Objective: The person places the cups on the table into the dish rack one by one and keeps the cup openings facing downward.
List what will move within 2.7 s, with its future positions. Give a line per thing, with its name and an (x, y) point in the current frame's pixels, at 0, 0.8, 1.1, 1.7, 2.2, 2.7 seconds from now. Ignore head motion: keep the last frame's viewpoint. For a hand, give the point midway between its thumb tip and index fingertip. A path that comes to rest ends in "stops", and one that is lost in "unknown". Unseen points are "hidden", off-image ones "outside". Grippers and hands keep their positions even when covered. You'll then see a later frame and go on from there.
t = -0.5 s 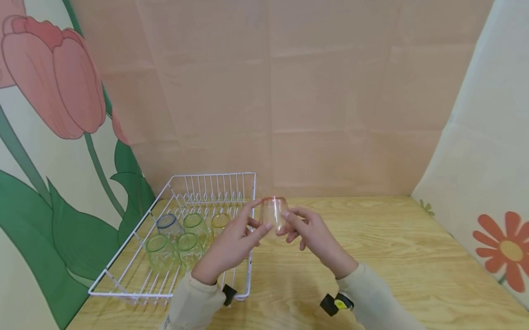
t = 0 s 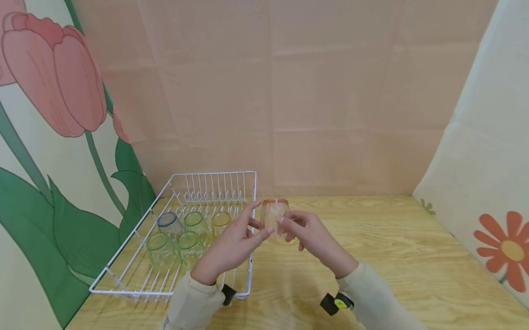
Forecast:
pink translucent cup: (275, 216) (270, 225) (269, 224) (271, 227) (266, 236) (236, 233)
left hand: (282, 213) (281, 217) (280, 218) (281, 221) (281, 231) (251, 224)
right hand: (292, 223) (287, 224) (286, 230) (283, 233) (279, 246) (281, 244)

